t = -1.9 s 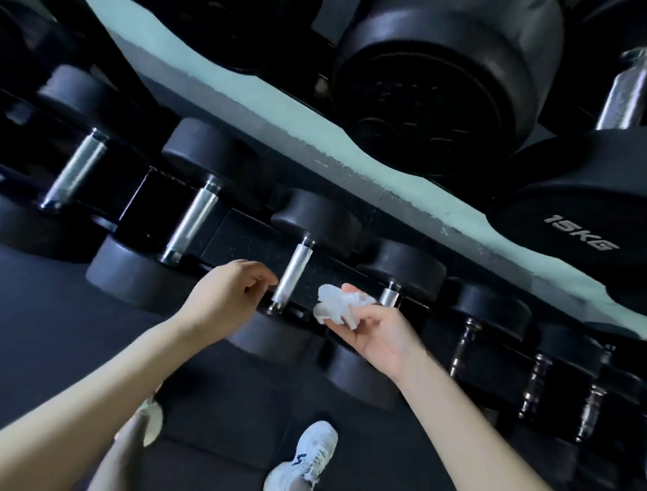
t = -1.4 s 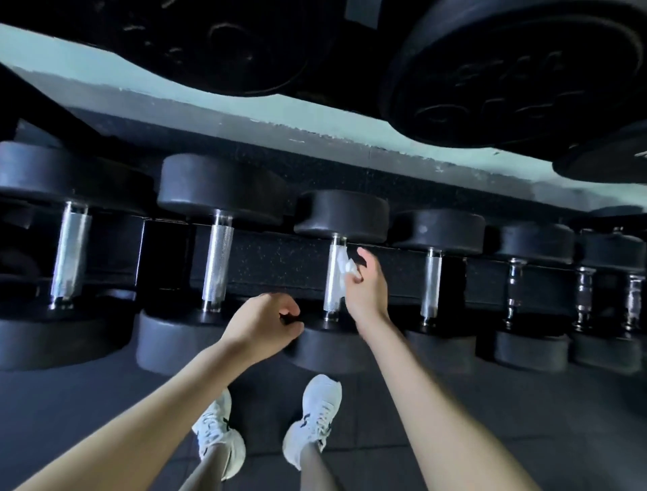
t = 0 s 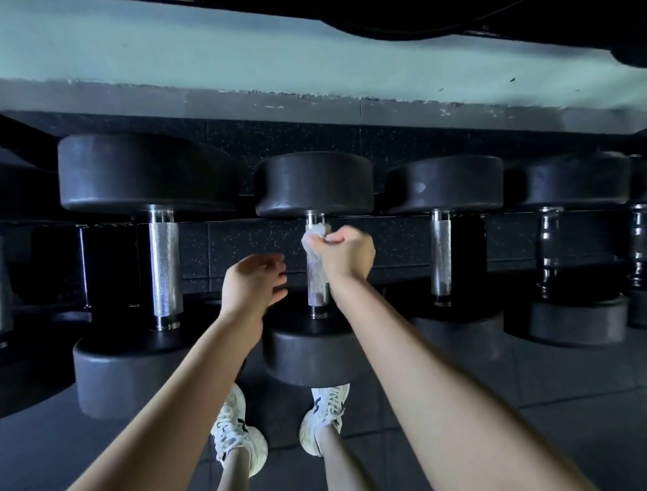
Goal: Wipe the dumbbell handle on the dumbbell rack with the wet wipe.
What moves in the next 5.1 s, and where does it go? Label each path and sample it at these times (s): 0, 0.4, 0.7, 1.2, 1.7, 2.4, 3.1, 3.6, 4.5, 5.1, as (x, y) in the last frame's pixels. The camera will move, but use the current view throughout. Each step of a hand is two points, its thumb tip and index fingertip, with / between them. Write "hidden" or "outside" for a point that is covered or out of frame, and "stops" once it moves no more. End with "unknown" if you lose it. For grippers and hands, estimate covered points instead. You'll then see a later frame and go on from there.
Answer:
white wet wipe: (314, 241) (321, 241) (319, 287) (319, 252) (320, 256) (327, 270) (320, 266) (313, 264) (311, 255) (317, 288)
left hand: (277, 261)/(284, 256) (273, 267)/(283, 262) (285, 287)/(292, 273) (304, 277)/(304, 262) (305, 295)/(311, 251) (296, 283)/(298, 268) (320, 253)/(302, 242) (310, 247)/(312, 234) (309, 241)/(309, 230) (317, 282)/(317, 282)
right hand: (309, 237)/(321, 240) (305, 243)/(325, 245) (310, 281)/(317, 282) (326, 248)/(327, 242) (311, 243)/(317, 247) (324, 269)/(335, 262) (346, 281)/(329, 260) (319, 249)/(315, 230) (317, 236)/(310, 227) (325, 291)/(328, 313)

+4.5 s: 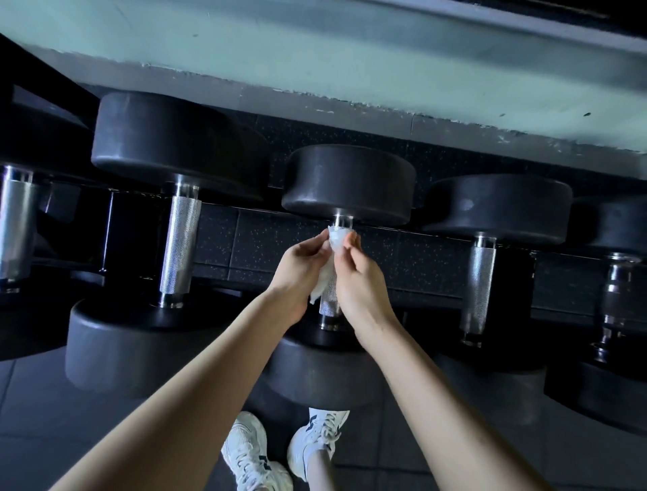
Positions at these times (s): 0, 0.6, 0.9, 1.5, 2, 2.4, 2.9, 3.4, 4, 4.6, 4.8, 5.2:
white wet wipe: (332, 259) (331, 296) (327, 302) (172, 318) (186, 213) (186, 210) (182, 247) (156, 213) (177, 227) (175, 238) (166, 259) (175, 252)
left hand: (332, 244)/(334, 233) (332, 289)/(333, 289) (329, 301)/(325, 280) (140, 328)/(178, 294) (99, 302)/(115, 271) (108, 334)/(123, 295) (108, 338)/(123, 298) (107, 337)/(124, 296) (110, 334)/(127, 295) (108, 337)/(124, 301) (111, 335)/(128, 299) (112, 334)/(126, 297)
right hand: (341, 239)/(336, 229) (339, 301)/(338, 326) (332, 291)/(327, 310) (174, 282)/(170, 300) (183, 226)/(190, 212) (186, 216)/(178, 240) (176, 243)/(171, 261) (146, 233)/(173, 203) (188, 254)/(176, 260) (147, 285)/(177, 289) (146, 261)/(184, 255) (176, 278)/(174, 266)

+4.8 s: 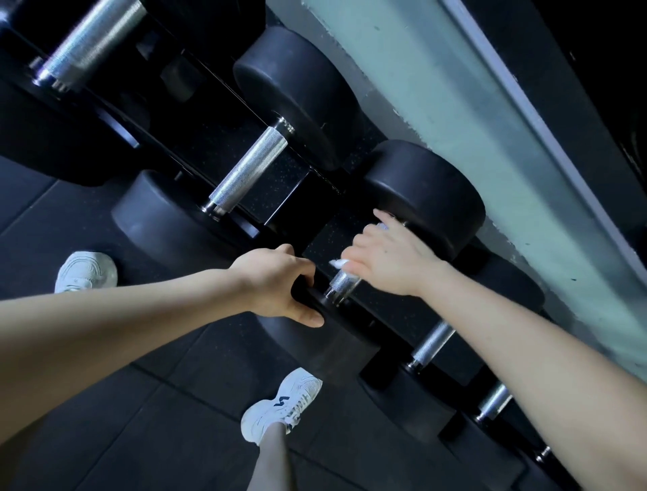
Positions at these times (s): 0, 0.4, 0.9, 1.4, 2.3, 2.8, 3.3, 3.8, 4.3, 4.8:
white wet wipe: (344, 262) (355, 263) (349, 278) (397, 291) (369, 269) (366, 275) (386, 245) (364, 279) (333, 256) (276, 155)
left hand: (322, 322)/(311, 283) (323, 321)/(311, 281) (318, 318)/(311, 278) (345, 250)/(354, 252) (341, 326)/(322, 287) (329, 320)/(319, 289) (327, 321)/(322, 290) (333, 319)/(321, 287) (234, 177)/(246, 185) (297, 34)/(264, 52)
right hand: (342, 263)/(346, 260) (353, 286)/(340, 268) (356, 277)/(335, 268) (393, 282)/(411, 281) (370, 271)/(374, 254) (357, 273)/(360, 266) (379, 239)/(376, 232) (362, 262)/(353, 273) (345, 242)/(339, 243) (270, 143)/(282, 149)

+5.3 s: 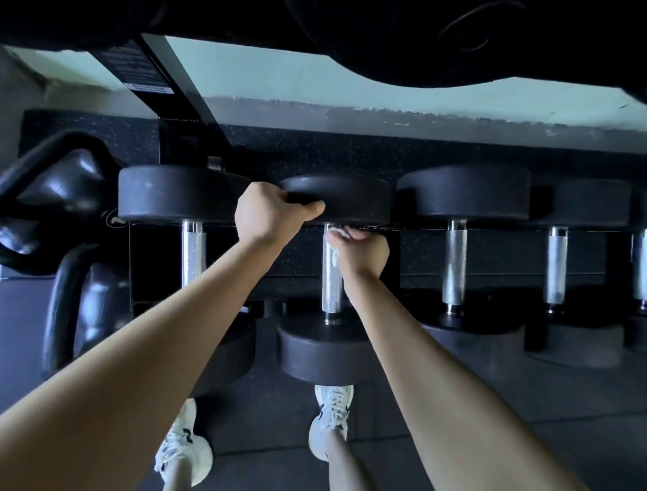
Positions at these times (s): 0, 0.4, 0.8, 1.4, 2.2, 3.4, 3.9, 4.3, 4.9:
white wet wipe: (338, 241) (332, 271) (342, 293) (317, 283) (326, 268) (333, 258) (333, 287) (340, 302) (216, 296)
left hand: (321, 202)/(290, 217) (322, 200)/(281, 208) (321, 201)/(283, 209) (220, 246)/(229, 233) (241, 251)/(250, 243) (259, 260)/(270, 251) (261, 254)/(270, 245) (263, 263)/(276, 256) (98, 310)/(103, 299)
right hand: (328, 236)/(333, 240) (323, 268)/(329, 277) (327, 287)/(346, 270) (336, 288)/(324, 292) (360, 288)/(332, 287) (341, 241)/(319, 249) (330, 271)/(332, 266) (336, 294)/(348, 307) (206, 286)/(222, 315)

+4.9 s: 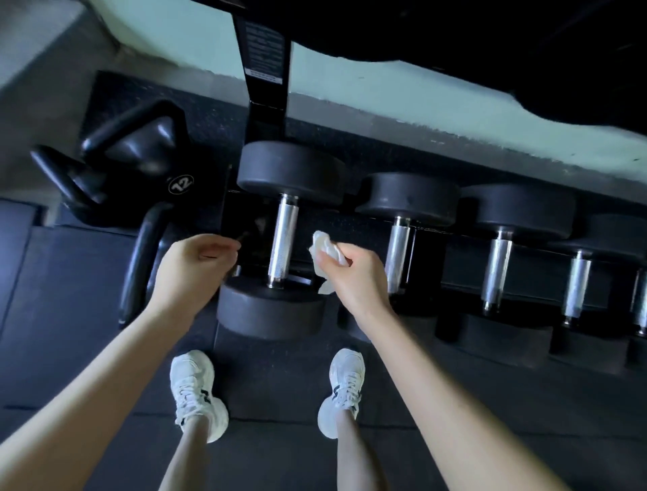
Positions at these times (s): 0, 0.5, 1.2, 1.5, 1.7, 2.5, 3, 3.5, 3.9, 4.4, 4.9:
white wet wipe: (325, 257) (287, 222) (286, 224) (285, 228) (282, 242) (285, 208) (282, 236) (287, 217) (283, 249) (284, 256) (294, 214)
left hand: (237, 252)/(247, 243) (286, 228)/(282, 218) (283, 241)/(278, 217) (276, 236)/(276, 214) (274, 234)/(273, 218) (283, 201)/(285, 201) (281, 231)/(282, 235) (285, 212)/(284, 210) (280, 258)/(280, 252) (276, 262)/(276, 247) (297, 220)/(270, 207)
right hand: (319, 248)/(327, 273) (280, 236)/(277, 233) (283, 223)/(301, 214) (282, 230)/(283, 237) (279, 236)/(280, 245) (281, 197)/(285, 200) (274, 233)/(280, 236) (281, 212)/(286, 215) (273, 258)/(281, 259) (272, 262)/(281, 254) (284, 210)/(290, 214)

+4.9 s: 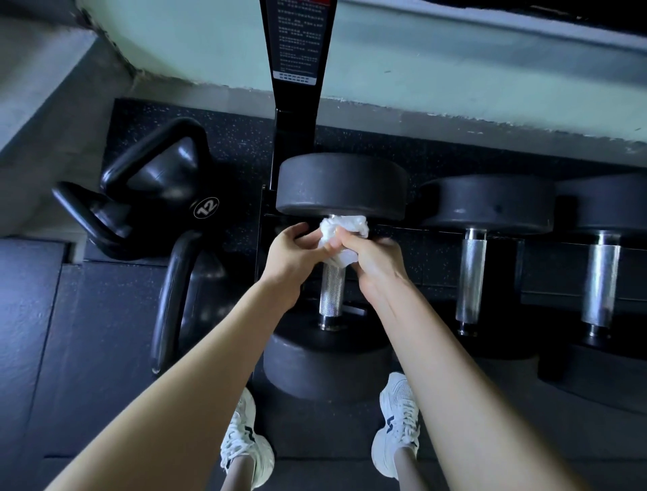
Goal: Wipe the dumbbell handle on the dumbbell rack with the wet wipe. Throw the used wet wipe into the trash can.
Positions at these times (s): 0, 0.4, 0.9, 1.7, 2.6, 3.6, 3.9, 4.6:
white wet wipe: (343, 237) (341, 251) (343, 299) outside hidden hidden outside outside
left hand: (350, 245)/(310, 229) (344, 277)/(312, 239) (319, 319)/(304, 275) outside unknown
right hand: (331, 234)/(338, 236) (328, 256)/(345, 258) (337, 313)/(350, 313) unknown

